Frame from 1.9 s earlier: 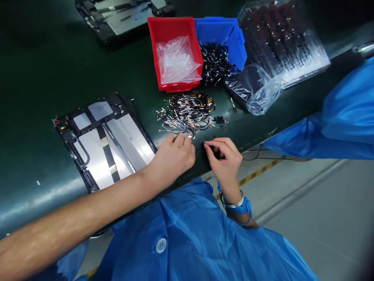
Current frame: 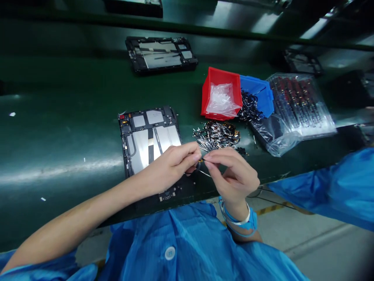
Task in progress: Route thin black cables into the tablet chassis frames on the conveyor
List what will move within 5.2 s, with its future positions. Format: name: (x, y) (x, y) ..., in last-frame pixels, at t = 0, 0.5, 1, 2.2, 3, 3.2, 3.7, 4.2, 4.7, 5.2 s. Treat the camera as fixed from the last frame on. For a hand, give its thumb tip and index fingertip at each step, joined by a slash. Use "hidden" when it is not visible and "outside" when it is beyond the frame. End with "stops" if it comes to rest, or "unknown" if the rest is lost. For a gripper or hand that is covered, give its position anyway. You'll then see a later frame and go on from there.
black tablet chassis with silver panels: (161, 54) (161, 54) (161, 54) (161, 54) (161, 54) (161, 54) (161, 54) (161, 54) (161, 54) (47, 30)
thin black cable: (202, 159) (200, 159) (206, 161) (203, 154) (178, 111) (178, 107) (165, 105) (176, 133) (171, 119) (208, 109)
left hand: (204, 154)/(193, 168) (203, 153)/(194, 168) (207, 160)/(201, 168) (192, 157)/(196, 158) (177, 118)/(183, 126) (179, 123)/(190, 122) (164, 114)/(170, 99) (180, 144)/(185, 104) (171, 133)/(172, 104) (31, 17)/(27, 13)
right hand: (204, 161)/(203, 163) (201, 161)/(199, 163) (207, 162)/(206, 160) (212, 154)/(211, 158) (183, 118)/(176, 117) (178, 116)/(173, 119) (202, 92)/(194, 90) (174, 139)/(169, 139) (183, 113)/(172, 107) (213, 111)/(206, 107)

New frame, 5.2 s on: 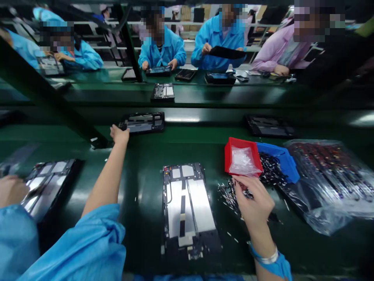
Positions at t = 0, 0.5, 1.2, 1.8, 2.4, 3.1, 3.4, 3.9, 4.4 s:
black tablet chassis with silver panels: (143, 123) (153, 121) (181, 207) (191, 213) stops
thin black cable: (233, 179) (231, 179) (244, 181) (178, 217) (173, 210) (173, 208) (174, 208) (173, 202) (173, 203)
left hand: (139, 120)/(137, 116) (143, 119)/(145, 121) (173, 261)/(175, 251) outside (164, 245)/(166, 225) (172, 247)/(173, 222) (172, 243)/(174, 217) (172, 244)/(177, 221) (172, 247)/(177, 219)
right hand: (236, 180)/(231, 178) (235, 179)/(231, 178) (245, 182)/(246, 181) (174, 217)/(176, 206) (171, 208)/(168, 201) (172, 202)/(174, 203) (172, 201)/(174, 202) (177, 196)/(172, 188) (183, 201)/(174, 194)

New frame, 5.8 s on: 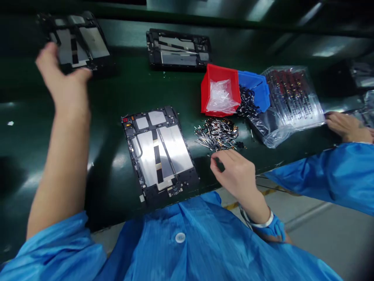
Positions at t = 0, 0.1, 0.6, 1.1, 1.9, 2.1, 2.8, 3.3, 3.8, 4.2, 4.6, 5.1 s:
black tablet chassis with silver panels: (23, 41) (9, 28) (9, 28) (9, 28) (9, 28) (9, 28) (9, 28) (9, 28) (9, 28) (9, 28) (9, 28) hidden
black tablet chassis with silver panels: (178, 49) (178, 49) (178, 49) (178, 49) (178, 49) (178, 49) (169, 57) (165, 60) (162, 158) (171, 156) stops
thin black cable: (212, 155) (208, 149) (193, 142) (192, 133) (183, 126) (184, 129) (207, 111) (215, 113) (213, 121) (178, 159) (132, 169) (137, 159)
right hand: (215, 158)/(212, 163) (213, 151)/(209, 157) (197, 146)/(192, 146) (214, 121)/(205, 114) (227, 96)/(221, 90) (194, 120)/(188, 120) (215, 110)/(206, 110) (222, 109)/(214, 111) (212, 120)/(220, 120) (184, 157)/(183, 161) (127, 170)/(139, 164) (133, 158)/(139, 158)

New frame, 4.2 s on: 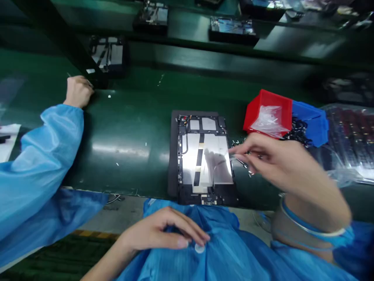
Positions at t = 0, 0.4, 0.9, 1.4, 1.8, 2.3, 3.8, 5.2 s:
thin black cable: (228, 156) (185, 153) (185, 149) (186, 148) (187, 146) (187, 147) (186, 145) hidden
left hand: (194, 243)/(211, 243) (167, 167)/(172, 157) (174, 172)/(179, 159) (174, 169)/(179, 159) (174, 169)/(181, 158) (180, 171)/(183, 156) (170, 170)/(170, 147) unknown
right hand: (233, 157)/(231, 160) (181, 152)/(189, 152) (183, 147)/(186, 148) (183, 142)/(189, 145) (187, 141)/(191, 144) (188, 140)/(191, 143) (223, 147)/(224, 135) (277, 171)/(269, 171)

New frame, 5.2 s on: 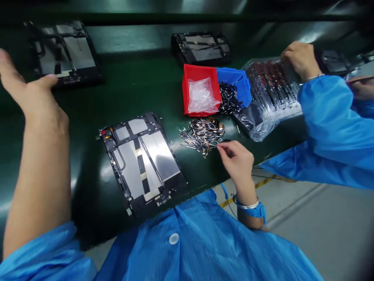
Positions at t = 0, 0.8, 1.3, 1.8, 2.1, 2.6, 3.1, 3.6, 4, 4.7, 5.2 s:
thin black cable: hidden hidden hidden hidden hidden hidden hidden hidden (209, 163) (203, 155) (200, 153)
right hand: (221, 145)/(216, 147) (213, 155)/(212, 157) (232, 158)/(227, 157) (228, 157)/(226, 154) (228, 157)/(223, 156) (216, 161)/(214, 164) (215, 165)/(212, 164) (214, 166)/(210, 164) (213, 170)/(208, 165) (211, 162)/(207, 165) (207, 150)/(201, 154)

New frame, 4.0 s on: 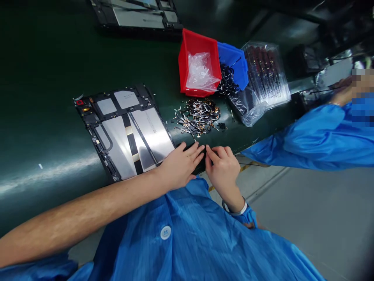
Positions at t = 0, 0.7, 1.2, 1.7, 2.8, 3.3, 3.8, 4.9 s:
black tablet chassis with silver panels: (139, 13) (139, 13) (139, 13) (139, 13) (139, 13) outside outside (145, 149)
thin black cable: (205, 146) (199, 138) (203, 128) (189, 108) (168, 99) (197, 73) (200, 74) (118, 148)
left hand: (196, 176)/(203, 153) (185, 144)/(195, 135) (208, 128)/(200, 140) (181, 114)/(193, 114) (176, 103)/(161, 76) (54, 21)/outside outside (169, 252)/(178, 208)
right hand: (209, 152)/(204, 148) (207, 144)/(203, 148) (211, 125)/(203, 131) (199, 102)/(190, 103) (209, 67)/(199, 55) (200, 72)/(192, 70) (204, 73)/(195, 67) (112, 158)/(101, 139)

